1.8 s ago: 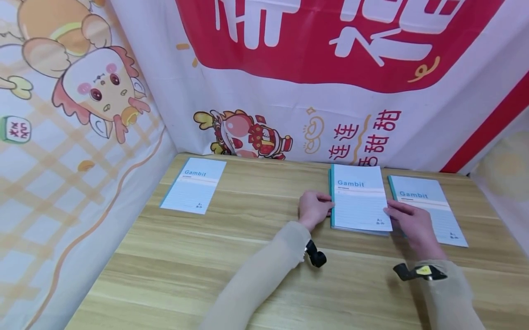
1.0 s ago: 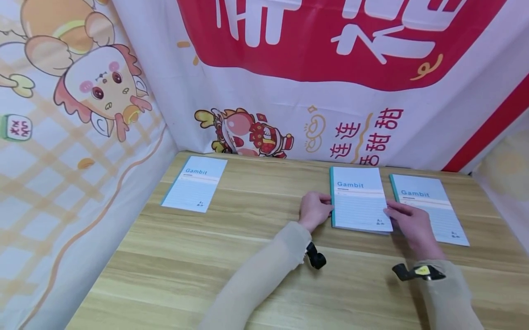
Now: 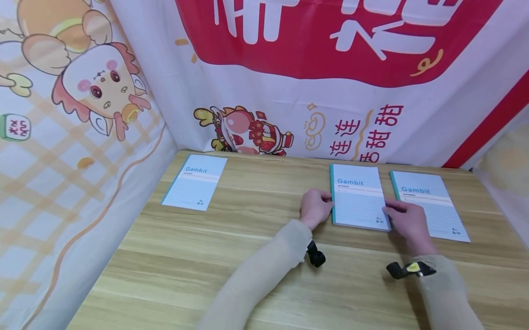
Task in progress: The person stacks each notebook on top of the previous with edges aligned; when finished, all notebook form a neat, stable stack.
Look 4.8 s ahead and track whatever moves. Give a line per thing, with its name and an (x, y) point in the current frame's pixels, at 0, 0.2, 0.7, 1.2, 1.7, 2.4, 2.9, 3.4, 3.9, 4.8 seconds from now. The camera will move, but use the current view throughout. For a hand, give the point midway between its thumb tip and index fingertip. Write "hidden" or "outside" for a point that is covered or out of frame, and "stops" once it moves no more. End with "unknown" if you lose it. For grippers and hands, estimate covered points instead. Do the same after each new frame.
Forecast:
left hand: (329, 199) (329, 200) (329, 201) (329, 200) (322, 192) (282, 188) (254, 193) (230, 199) (208, 199) (174, 194)
right hand: (380, 201) (380, 202) (380, 202) (380, 203) (387, 190) (357, 187) (326, 200) (306, 212) (287, 224) (256, 222)

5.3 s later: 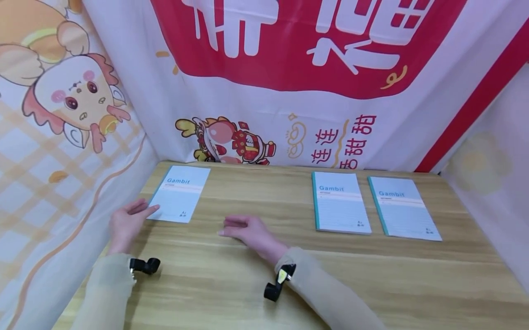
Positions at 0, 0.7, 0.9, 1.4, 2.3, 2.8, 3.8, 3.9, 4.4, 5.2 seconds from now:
light blue Gambit notebook: (179, 193) (178, 193) (178, 194) (182, 194) (192, 194) (193, 195) (197, 197) (198, 197) (198, 197) (204, 198)
left hand: (149, 201) (148, 199) (148, 200) (152, 203) (160, 205) (162, 206) (165, 206) (166, 206) (169, 207) (177, 204)
right hand: (219, 223) (199, 214) (199, 215) (203, 216) (207, 215) (209, 213) (215, 208) (215, 207) (216, 205) (223, 207)

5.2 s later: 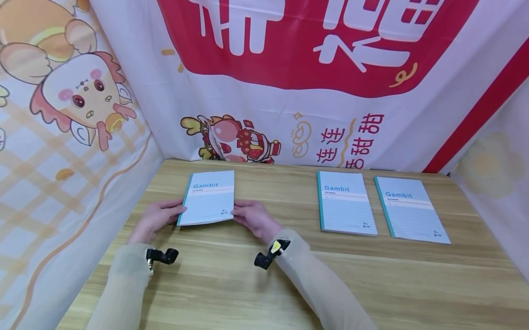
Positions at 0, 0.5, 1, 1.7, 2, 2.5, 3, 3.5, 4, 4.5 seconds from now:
light blue Gambit notebook: (208, 197) (212, 194) (219, 194) (234, 191) (238, 190) (247, 189) (256, 187) (271, 190) (282, 193) (294, 192)
left hand: (181, 203) (186, 202) (191, 202) (204, 203) (208, 204) (218, 204) (227, 201) (242, 204) (252, 205) (264, 203)
right hand: (227, 206) (232, 205) (241, 205) (255, 203) (260, 203) (269, 203) (278, 204) (293, 207) (303, 211) (315, 211)

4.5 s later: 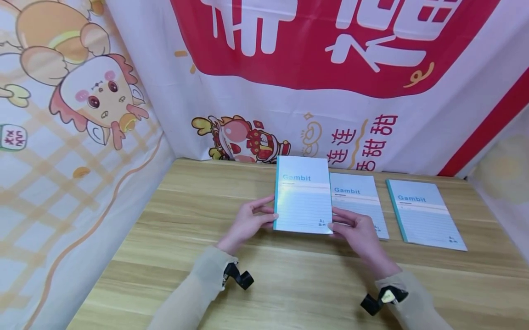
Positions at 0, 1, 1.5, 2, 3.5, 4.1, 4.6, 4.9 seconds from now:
light blue Gambit notebook: (303, 193) (343, 176) (357, 175) (364, 181) (357, 200) stops
left hand: (273, 205) (311, 190) (323, 191) (330, 194) (328, 213) stops
right hand: (326, 213) (367, 199) (384, 197) (390, 202) (380, 217) stops

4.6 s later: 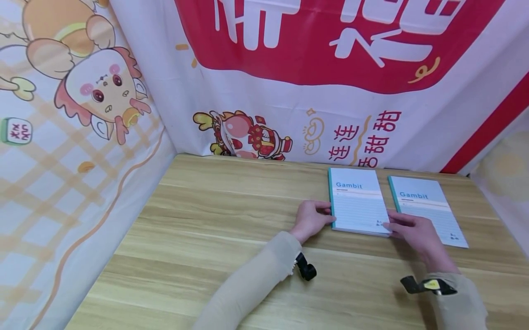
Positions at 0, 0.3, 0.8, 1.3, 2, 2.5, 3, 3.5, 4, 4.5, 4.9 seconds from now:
left hand: (330, 211) (330, 211) (330, 212) (330, 211) (330, 211) (333, 208) (362, 222) (397, 231) (405, 223) (411, 228) (416, 233)
right hand: (380, 217) (380, 216) (379, 217) (379, 218) (380, 218) (391, 213) (429, 215) (453, 219) (458, 220) (456, 221) (454, 226)

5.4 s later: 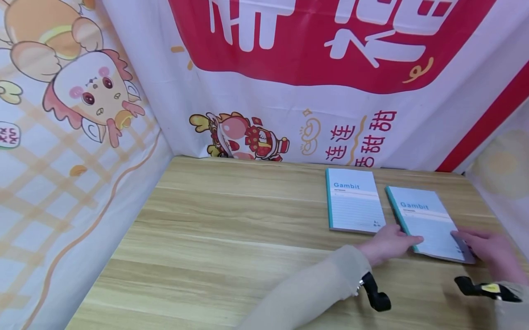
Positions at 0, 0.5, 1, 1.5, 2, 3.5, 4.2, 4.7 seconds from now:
light blue Gambit notebook: (427, 223) (426, 220) (426, 210) (417, 201) (400, 194) (358, 194) (356, 199) (356, 200)
left hand: (411, 237) (409, 234) (402, 227) (387, 217) (367, 210) (328, 206) stops
right hand: (454, 231) (459, 229) (459, 219) (449, 210) (424, 204) (379, 199) (376, 203) (377, 203)

